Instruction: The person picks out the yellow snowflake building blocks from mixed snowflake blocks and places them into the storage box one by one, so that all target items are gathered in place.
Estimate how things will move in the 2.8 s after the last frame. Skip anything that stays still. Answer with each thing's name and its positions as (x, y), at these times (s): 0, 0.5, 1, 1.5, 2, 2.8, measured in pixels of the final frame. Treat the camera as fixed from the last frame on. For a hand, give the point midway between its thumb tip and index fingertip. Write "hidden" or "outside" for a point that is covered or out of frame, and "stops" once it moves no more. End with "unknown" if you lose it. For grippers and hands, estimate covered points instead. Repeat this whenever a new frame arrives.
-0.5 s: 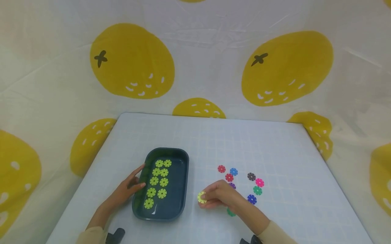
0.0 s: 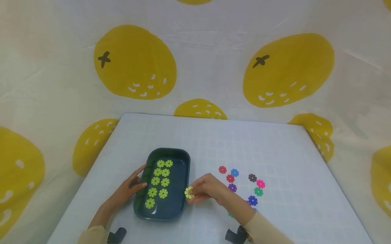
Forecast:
yellow snowflake block: (189, 192) (176, 187) (165, 191) (161, 195) (162, 196) hidden
right hand: (186, 194) (173, 189) (162, 193) (158, 198) (158, 198) unknown

